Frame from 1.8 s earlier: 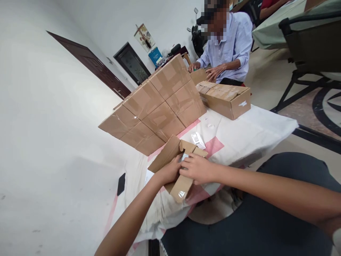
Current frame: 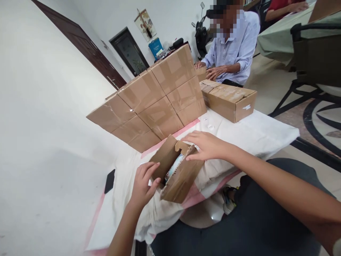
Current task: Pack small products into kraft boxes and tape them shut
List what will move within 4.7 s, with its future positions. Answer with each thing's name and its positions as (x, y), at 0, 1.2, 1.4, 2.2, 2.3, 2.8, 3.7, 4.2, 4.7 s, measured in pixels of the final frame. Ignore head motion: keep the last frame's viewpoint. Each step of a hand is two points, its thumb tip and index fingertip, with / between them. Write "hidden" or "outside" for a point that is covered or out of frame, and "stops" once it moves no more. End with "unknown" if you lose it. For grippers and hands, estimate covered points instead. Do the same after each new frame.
kraft box with torn flaps: (175, 171) (169, 149) (161, 152) stops
white tape dispenser: (196, 141) (196, 141) (196, 141) (201, 143) (201, 143) (204, 145) (208, 146) (207, 146) (205, 145)
left hand: (157, 175)/(159, 165) (173, 154)/(174, 139) (204, 163)/(209, 162) (209, 149)/(195, 135) (210, 150)/(194, 135) (211, 153)/(197, 135) (211, 153)/(201, 135) (212, 153)/(201, 135) (209, 150)/(199, 135)
right hand: (186, 160)/(182, 146) (196, 119)/(195, 127) (196, 121)/(195, 126) (198, 127)/(200, 126) (199, 128)/(201, 127) (203, 135)/(204, 134) (199, 139)/(201, 141) (199, 145)/(201, 148) (199, 144)/(201, 147)

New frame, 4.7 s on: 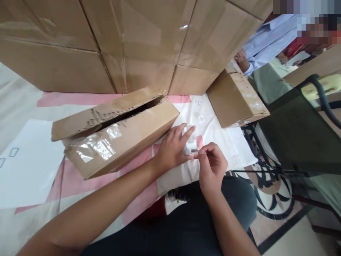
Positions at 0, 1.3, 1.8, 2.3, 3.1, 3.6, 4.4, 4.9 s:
left hand: (195, 153)/(194, 128) (200, 155)/(201, 149) (198, 150)/(198, 150) (196, 151)/(196, 150) (196, 153)/(200, 139) (197, 157)/(194, 125) stops
right hand: (200, 150)/(200, 155) (203, 147)/(207, 136) (213, 149)/(212, 145) (200, 149)/(193, 162) (197, 151)/(193, 156) (198, 156)/(195, 160) (204, 158)/(207, 178) (201, 161)/(204, 179)

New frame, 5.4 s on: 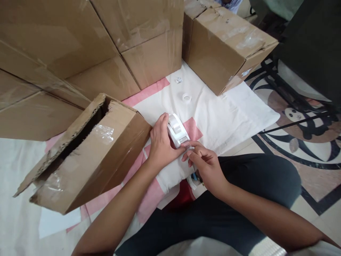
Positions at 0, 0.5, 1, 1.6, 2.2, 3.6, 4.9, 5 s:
right hand: (188, 151)/(197, 168) (187, 153)/(198, 168) (185, 156)/(197, 168) (186, 158)/(198, 166) stops

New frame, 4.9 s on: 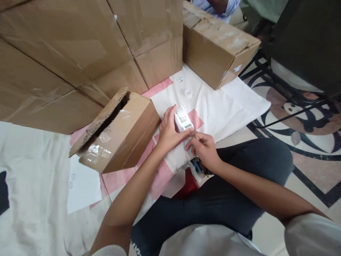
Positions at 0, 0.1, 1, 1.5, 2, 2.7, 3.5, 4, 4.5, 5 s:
right hand: (191, 141)/(200, 148) (191, 141)/(200, 149) (189, 133)/(198, 149) (190, 134)/(200, 149) (190, 135)/(199, 151) (189, 136)/(197, 152) (190, 136)/(196, 151) (190, 134)/(193, 150) stops

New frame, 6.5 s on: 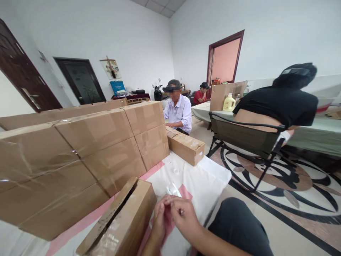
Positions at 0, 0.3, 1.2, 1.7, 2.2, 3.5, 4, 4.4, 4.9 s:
kraft box with torn flaps: (121, 220) (121, 220) (121, 220) (135, 227) (142, 245) (151, 254) (151, 255) (149, 254) (145, 252)
strip of clear tape: (169, 203) (165, 200) (166, 198) hidden hidden (149, 213) (152, 212) (150, 209) (147, 207)
left hand: (164, 201)/(172, 199) (166, 199)/(170, 199) (164, 200)/(166, 205) (126, 206)/(107, 198) (121, 231)/(109, 215) (150, 212)/(140, 200) (155, 214)/(144, 198) (152, 210)/(139, 194) (140, 201)/(141, 197)
right hand: (171, 205)/(178, 220) (167, 203)/(174, 214) (169, 197)/(178, 205) (156, 199)/(157, 178) (157, 228)/(152, 185) (164, 221)/(153, 206) (165, 222)/(153, 208) (162, 223)/(151, 208) (163, 218)/(153, 203)

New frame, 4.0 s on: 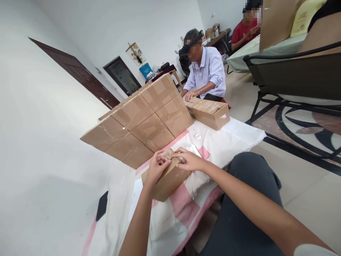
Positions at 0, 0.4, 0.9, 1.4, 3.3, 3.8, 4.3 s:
kraft box with torn flaps: (166, 176) (166, 177) (166, 176) (164, 175) (245, 127) (228, 122) (195, 117)
left hand: (170, 160)/(165, 152) (170, 159)/(163, 150) (164, 154)/(166, 152) (156, 170)/(153, 161) (153, 195)/(151, 188) (154, 194)/(151, 186) (154, 192)/(151, 184)
right hand: (178, 166)/(171, 157) (178, 166)/(170, 158) (178, 164)/(170, 155) (177, 164)/(171, 149) (253, 135)/(308, 108) (232, 131)/(263, 113) (199, 134)/(203, 130)

